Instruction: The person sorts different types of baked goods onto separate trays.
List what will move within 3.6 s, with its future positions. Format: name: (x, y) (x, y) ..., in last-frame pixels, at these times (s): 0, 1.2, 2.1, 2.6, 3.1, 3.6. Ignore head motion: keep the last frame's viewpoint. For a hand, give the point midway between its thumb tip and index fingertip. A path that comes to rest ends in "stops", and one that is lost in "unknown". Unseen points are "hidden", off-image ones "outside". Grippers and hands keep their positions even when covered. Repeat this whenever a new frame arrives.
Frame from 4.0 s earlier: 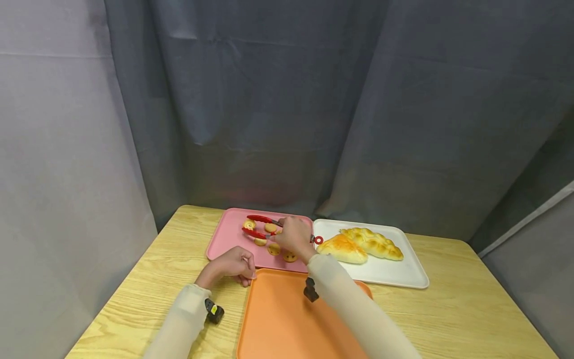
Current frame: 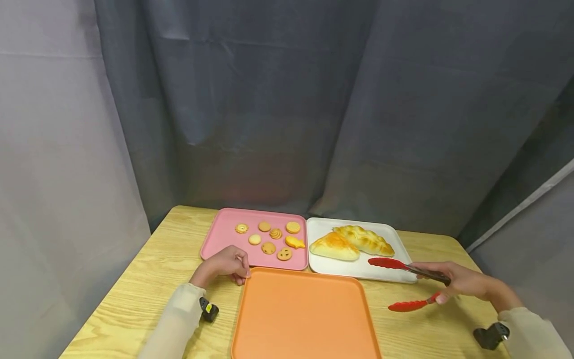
red-tipped metal tongs: (420, 284) (422, 303) stops
right hand: (427, 277) (426, 294) (423, 297) stops

